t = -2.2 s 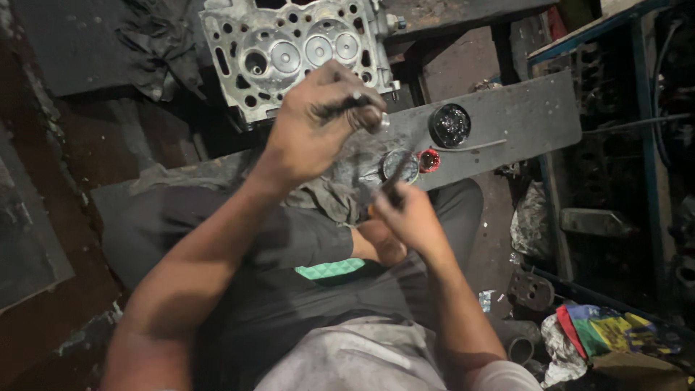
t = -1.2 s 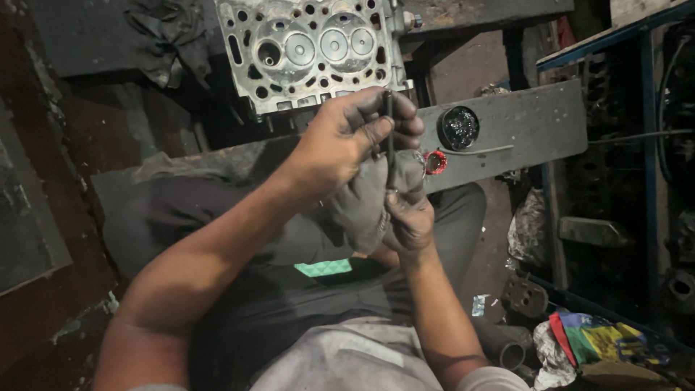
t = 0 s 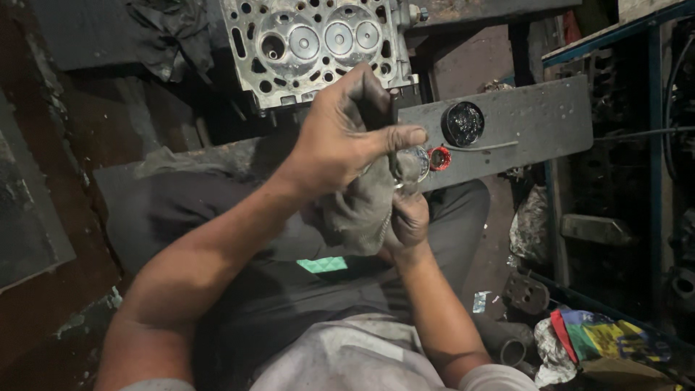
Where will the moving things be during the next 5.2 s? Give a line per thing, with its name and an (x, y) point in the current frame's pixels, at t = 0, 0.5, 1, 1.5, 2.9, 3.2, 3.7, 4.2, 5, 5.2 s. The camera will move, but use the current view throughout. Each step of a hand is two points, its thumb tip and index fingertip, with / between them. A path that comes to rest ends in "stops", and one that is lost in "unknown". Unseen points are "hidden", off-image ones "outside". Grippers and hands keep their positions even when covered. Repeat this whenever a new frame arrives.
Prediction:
metal engine valve: (394, 139) (367, 74) (386, 101) (377, 95) (414, 163) (420, 168) (424, 171) (424, 173) (425, 167) (429, 169)
grey-green rag: (364, 204) (330, 182) (357, 139) stops
left hand: (415, 139)/(387, 119) (352, 55)/(361, 43) (401, 113)/(385, 103) (394, 106)/(378, 98) (412, 172)/(427, 170) (426, 184)/(432, 178) (427, 188)/(434, 177) (423, 187)/(432, 175) (432, 187)/(438, 176) (436, 188)/(441, 176)
right hand: (395, 190)/(388, 155) (340, 189)/(344, 156) (396, 182)/(412, 156) (394, 185)/(407, 160) (456, 230)/(453, 182) (468, 224)/(459, 167) (463, 233)/(463, 180) (455, 215)/(442, 153) (442, 237)/(460, 177) (471, 233)/(460, 167)

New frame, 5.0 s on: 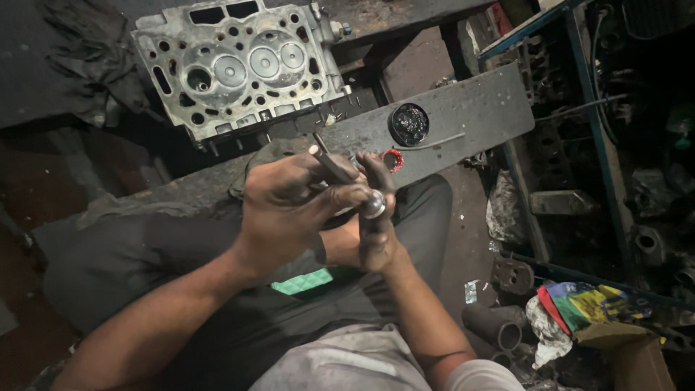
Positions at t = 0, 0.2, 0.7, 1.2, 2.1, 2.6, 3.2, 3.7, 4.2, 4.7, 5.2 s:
metal engine valve: (345, 176) (349, 177) (336, 171) (342, 172) (327, 170) (327, 163) (321, 163) (172, 52) (169, 44) (172, 44) (199, 48)
left hand: (356, 194)/(359, 183) (359, 194)/(360, 182) (350, 187)/(346, 176) (357, 187)/(350, 175) (354, 176)/(332, 174) (353, 171)/(330, 171) (348, 165)/(324, 170) (199, 37)/(185, 37) (176, 23)/(161, 20) (186, 32)/(168, 24) (228, 55)/(194, 24)
right hand: (389, 239)/(393, 178) (413, 230)/(391, 168) (381, 232)/(384, 180) (398, 224)/(388, 175) (374, 228)/(376, 191) (393, 234)/(371, 201) (396, 221)/(363, 187) (323, 156)/(344, 116) (312, 127)/(324, 92) (309, 129)/(317, 94) (386, 178)/(351, 152)

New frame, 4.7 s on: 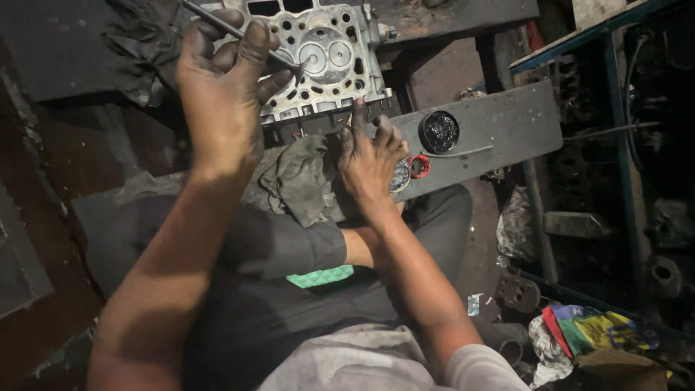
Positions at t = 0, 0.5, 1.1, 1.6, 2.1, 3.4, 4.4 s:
metal engine valve: (243, 39) (267, 45) (299, 66) (303, 72) (308, 74) (386, 151) (382, 149)
left hand: (260, 29)/(241, 20) (293, 54)/(264, 22) (332, 84)/(305, 63) (334, 90)/(299, 64) (340, 90)/(305, 62) (396, 174)/(401, 148) (392, 168)/(390, 154)
right hand: (345, 130)/(357, 98) (421, 185)/(389, 157) (434, 186)/(429, 166) (425, 180)/(415, 166) (424, 179)/(415, 165) (447, 201)/(433, 185) (434, 196)/(416, 175)

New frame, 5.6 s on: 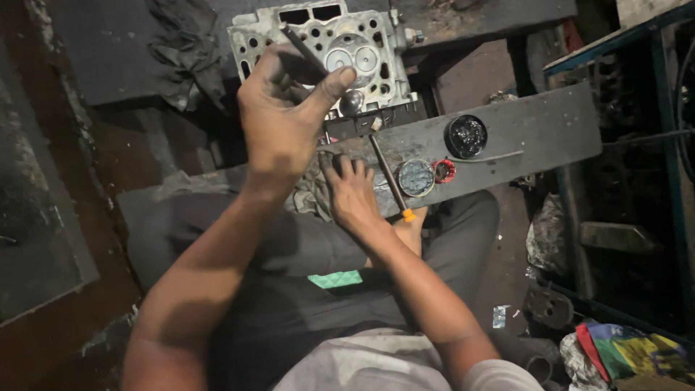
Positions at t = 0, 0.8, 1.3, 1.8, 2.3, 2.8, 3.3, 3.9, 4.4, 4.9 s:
metal engine valve: (319, 65) (319, 64) (319, 66) (323, 68) (378, 112) (413, 168) (493, 131) (302, 64) (289, 64) (257, 66)
left hand: (348, 73)/(322, 72) (348, 75)/(323, 75) (347, 78)/(323, 76) (351, 82)/(326, 81) (380, 129)/(384, 108) (408, 175)/(423, 164) (397, 145)/(402, 130) outside (186, 25)/(205, 38) (240, 59)/(261, 56)
right hand: (324, 189)/(325, 159) (331, 184)/(325, 166) (334, 190)/(330, 172) (328, 185)/(335, 166) (354, 177)/(368, 144) (435, 170)/(441, 134) (508, 141)/(545, 117) (312, 81)/(330, 59) (290, 71)/(293, 46) (278, 102)/(271, 55)

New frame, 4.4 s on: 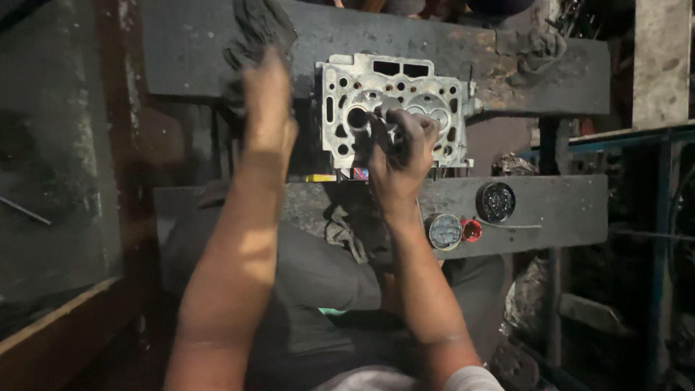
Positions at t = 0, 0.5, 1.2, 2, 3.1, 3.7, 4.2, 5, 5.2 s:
metal engine valve: (382, 122) (353, 118) (356, 120) (347, 109) (345, 117) stops
grey-green rag: (350, 228) (350, 228) (350, 228) (350, 228) (350, 228) (350, 228) (346, 218) (397, 235) (391, 225)
left hand: (271, 44)/(281, 57) (300, 76)/(318, 76) (298, 71)/(325, 76) (295, 70)/(321, 75) (291, 64)/(316, 66) (364, 86)/(345, 72) (418, 130)/(409, 115) (448, 234)/(457, 223) (444, 210)/(447, 203)
right hand: (377, 124)/(393, 108) (361, 152)/(373, 113) (337, 147)/(360, 113) (331, 146)/(353, 115) (378, 194)/(389, 172) (376, 242)/(384, 228) (358, 251)/(353, 229) (447, 246)/(458, 223) (426, 250)/(419, 241)

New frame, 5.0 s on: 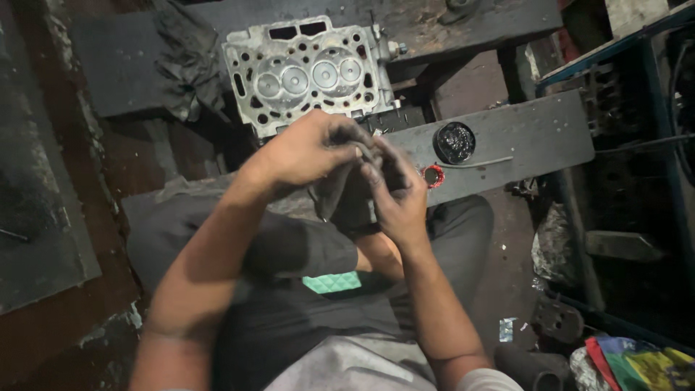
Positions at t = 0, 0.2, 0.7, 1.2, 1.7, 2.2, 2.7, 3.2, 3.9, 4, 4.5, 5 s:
grey-green rag: (345, 185) (342, 179) (349, 188) (316, 161) (338, 166) (395, 219) (404, 193) (393, 251) (393, 188) (391, 187) (387, 196) (338, 161)
lapping stick with orange suction cup: (376, 174) (376, 174) (376, 174) (379, 182) (382, 189) (426, 217) hidden hidden (410, 209) (416, 210) (436, 194) (406, 210)
left hand: (361, 155)/(371, 145) (353, 133)/(359, 128) (363, 159)/(350, 172) (336, 129)/(331, 145) (364, 124)/(356, 143) (407, 203)/(435, 188) (428, 178)/(430, 152) (424, 212)/(439, 199) (399, 172)/(397, 157) (401, 172)/(396, 159) (407, 168)/(400, 160) (355, 104)/(359, 108)
right hand: (366, 168)/(372, 143) (358, 182)/(351, 176) (383, 170)/(381, 169) (396, 214)/(405, 205) (396, 220)/(411, 209) (421, 218)/(433, 198) (414, 212)/(423, 188) (412, 247)/(399, 238) (413, 204)/(411, 173) (415, 208)/(421, 171) (434, 200)/(447, 183) (399, 211)/(406, 197)

